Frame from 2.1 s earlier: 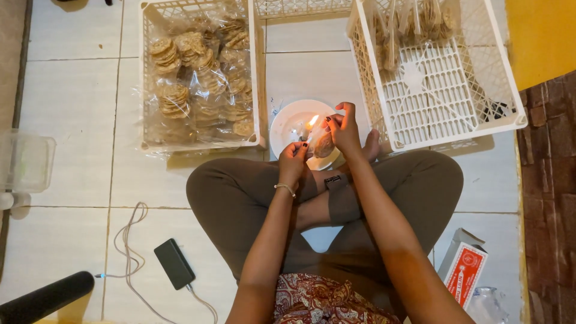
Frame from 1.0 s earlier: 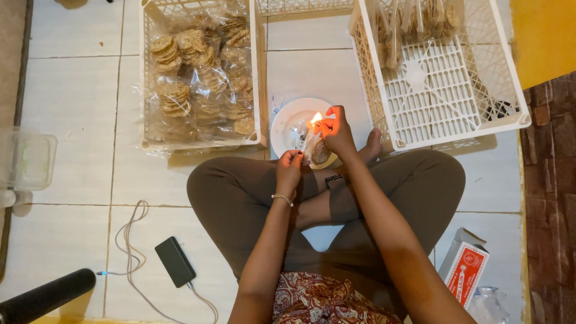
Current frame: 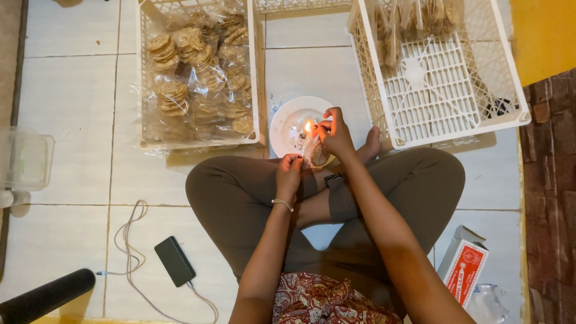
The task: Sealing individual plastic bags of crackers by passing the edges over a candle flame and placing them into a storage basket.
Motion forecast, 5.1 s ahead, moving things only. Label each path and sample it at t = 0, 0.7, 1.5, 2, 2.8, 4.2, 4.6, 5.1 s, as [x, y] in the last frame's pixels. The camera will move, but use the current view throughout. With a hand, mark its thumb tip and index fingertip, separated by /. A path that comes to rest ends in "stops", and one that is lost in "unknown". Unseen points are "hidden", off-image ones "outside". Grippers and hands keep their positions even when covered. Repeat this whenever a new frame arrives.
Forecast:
clear plastic bag of crackers: [316, 149] [317, 142] [323, 134] [330, 128] [335, 126] [332, 199] [327, 203] [324, 202]
left hand: [299, 158]/[302, 157] [297, 148]/[300, 151] [297, 139]/[299, 139] [288, 145]/[289, 137] [289, 146]/[287, 137] [319, 198]/[313, 182] [318, 199]/[319, 189] [321, 201]/[323, 200]
right hand: [319, 128]/[327, 118] [325, 120]/[334, 113] [334, 113]/[342, 106] [346, 108]/[353, 103] [353, 106]/[364, 101] [356, 180]/[359, 174] [347, 187]/[351, 181] [329, 200]/[334, 177]

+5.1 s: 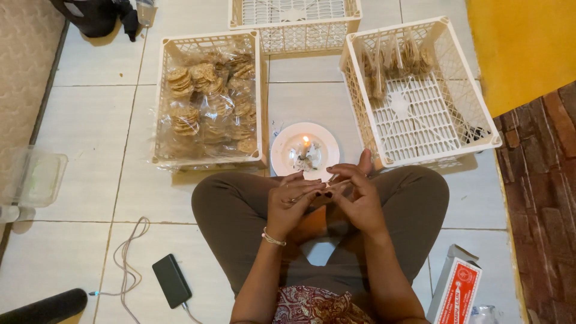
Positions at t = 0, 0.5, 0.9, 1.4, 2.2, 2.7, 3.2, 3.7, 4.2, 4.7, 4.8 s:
clear plastic bag of crackers: [322, 194] [320, 197] [320, 197] [366, 146] [397, 70] [391, 71] stops
left hand: [320, 192]/[322, 189] [316, 192]/[317, 190] [315, 191]/[318, 188] [269, 174]/[278, 176] [231, 180]/[224, 175] [229, 183]/[224, 175] [231, 179]/[226, 172] [233, 173]/[226, 168] [231, 166]/[215, 156] [221, 147]/[217, 143] [223, 145]/[220, 143]
right hand: [327, 192]/[332, 171] [327, 191]/[328, 188] [335, 205]/[336, 155] [372, 156]/[377, 144] [395, 90]/[402, 82] [377, 104]/[394, 80] [384, 100]/[399, 84] [381, 118]/[409, 93] [419, 95]/[421, 83] [378, 145]/[377, 137] [374, 145]/[373, 139]

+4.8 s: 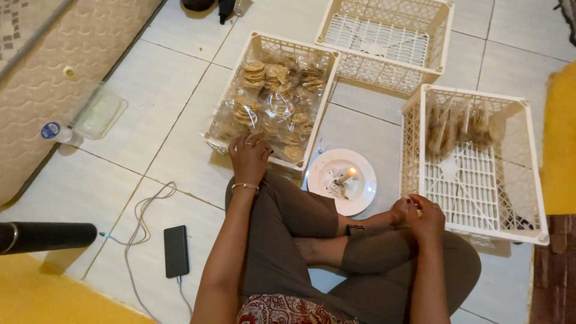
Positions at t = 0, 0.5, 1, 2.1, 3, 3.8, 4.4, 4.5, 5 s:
clear plastic bag of crackers: [258, 140] [303, 181] [354, 218] [364, 221] [355, 231] [350, 220] [349, 216] stops
left hand: [270, 151]/[268, 148] [302, 167]/[299, 166] [341, 216]/[342, 213] [350, 223]/[349, 199] [340, 201]/[344, 199] [333, 192]/[334, 191] [331, 188]/[333, 187] stops
right hand: [411, 203]/[411, 197] [376, 209]/[381, 197] [358, 229]/[362, 224] [397, 227]/[385, 227] [383, 193]/[376, 193] [371, 188]/[366, 187] [369, 188]/[366, 185] stops

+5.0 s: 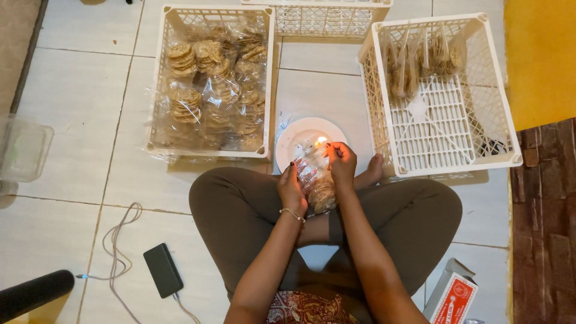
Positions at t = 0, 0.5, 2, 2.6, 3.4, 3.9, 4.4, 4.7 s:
clear plastic bag of crackers: [319, 184] [317, 188] [330, 201] [327, 192] [324, 182] [325, 179] [322, 177] [320, 179]
left hand: [291, 163]/[294, 160] [286, 171]/[293, 167] [310, 190]/[320, 188] [311, 164]/[316, 163] [308, 152]/[310, 152] [309, 149]/[309, 150] [304, 148]/[304, 149] [300, 151]/[301, 152]
right hand: [329, 147]/[327, 149] [322, 152]/[320, 154] [339, 184]/[342, 161] [354, 159]/[349, 160] [353, 150]/[349, 147] [354, 149]/[350, 145] [349, 146]/[345, 144] [344, 143]/[341, 144]

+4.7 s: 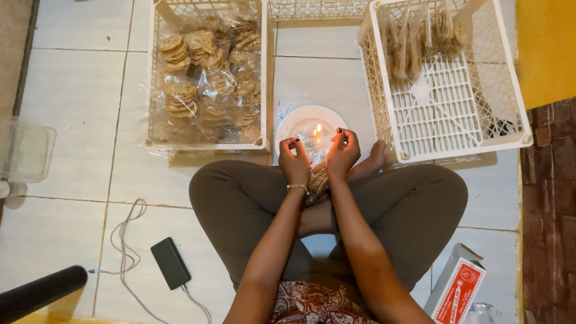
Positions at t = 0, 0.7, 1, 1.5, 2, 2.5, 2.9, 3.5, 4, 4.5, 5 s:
clear plastic bag of crackers: [318, 168] [310, 173] [311, 172] [319, 169] [329, 174] [341, 204] [340, 202] [341, 202] [338, 202] [338, 202] [335, 183]
left hand: [296, 140]/[297, 141] [287, 149]/[287, 147] [288, 147]/[288, 145] [298, 139]/[299, 139] [313, 165]/[316, 168] [329, 202]/[330, 202] [328, 211]/[328, 210] [325, 211]/[324, 211] [320, 209]/[319, 208] [320, 209]/[320, 209] [317, 164]/[321, 166]
right hand: [342, 130]/[338, 132] [331, 134]/[326, 135] [331, 133]/[327, 136] [344, 131]/[340, 132] [361, 158]/[362, 128] [339, 206]/[338, 192] [337, 225]/[353, 161] [342, 207]/[345, 189] [344, 214]/[352, 170] [343, 204]/[355, 162] [349, 171]/[348, 170]

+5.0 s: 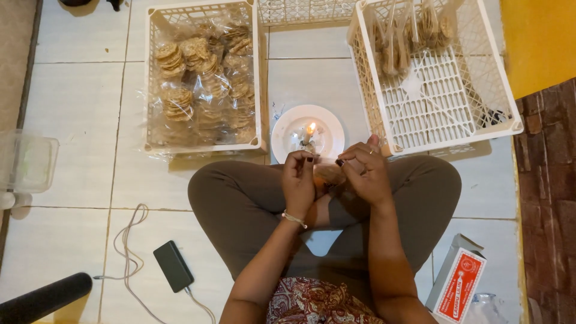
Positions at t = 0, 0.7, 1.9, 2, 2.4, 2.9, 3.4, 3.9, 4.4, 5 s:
clear plastic bag of crackers: [328, 174] [322, 161] [319, 157] [319, 157] [316, 158] [319, 160] [323, 177] [320, 193] stops
left hand: [309, 156]/[313, 158] [307, 143]/[292, 142] [304, 140]/[288, 140] [304, 139]/[288, 140] [298, 142]/[283, 142] [305, 145]/[296, 142] [323, 187]/[297, 153] [329, 203]/[277, 168] [332, 203]/[285, 163] [332, 197]/[327, 185]
right hand: [340, 161]/[339, 161] [332, 142]/[330, 143] [330, 138]/[327, 139] [329, 138]/[327, 138] [323, 137]/[323, 137] [331, 145]/[331, 145] [334, 166]/[336, 166] [336, 185]/[339, 185] [335, 192]/[336, 191] [333, 189]/[333, 190]

